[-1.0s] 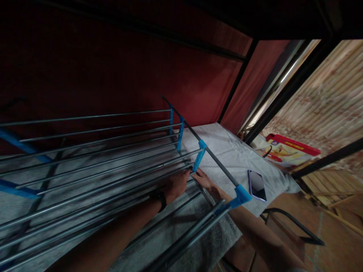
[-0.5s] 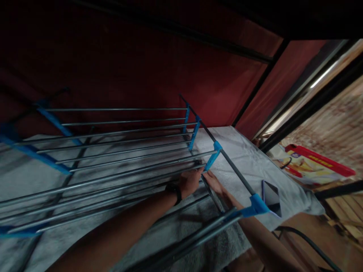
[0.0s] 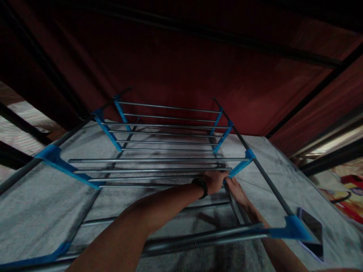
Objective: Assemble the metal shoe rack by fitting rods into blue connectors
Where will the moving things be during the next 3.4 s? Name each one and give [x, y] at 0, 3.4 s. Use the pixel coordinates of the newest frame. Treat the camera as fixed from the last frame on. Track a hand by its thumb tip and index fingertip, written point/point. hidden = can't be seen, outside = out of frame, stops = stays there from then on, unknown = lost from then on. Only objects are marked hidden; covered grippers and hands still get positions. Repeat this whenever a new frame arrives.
left hand: [223, 179]/[229, 174] [205, 183]/[212, 179]
right hand: [225, 177]/[220, 175] [222, 180]/[226, 183]

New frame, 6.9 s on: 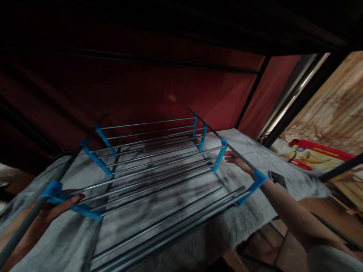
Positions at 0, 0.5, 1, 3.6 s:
right hand: [227, 158]/[224, 157] [192, 161]/[185, 157] [132, 180]/[128, 180] [127, 148]/[124, 145]

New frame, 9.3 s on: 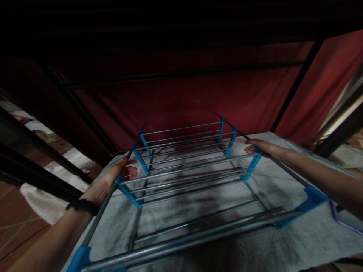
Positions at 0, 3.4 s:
metal shoe rack with blue connectors: [187, 172] [196, 158]
right hand: [246, 142]/[244, 143] [247, 170]/[252, 170]

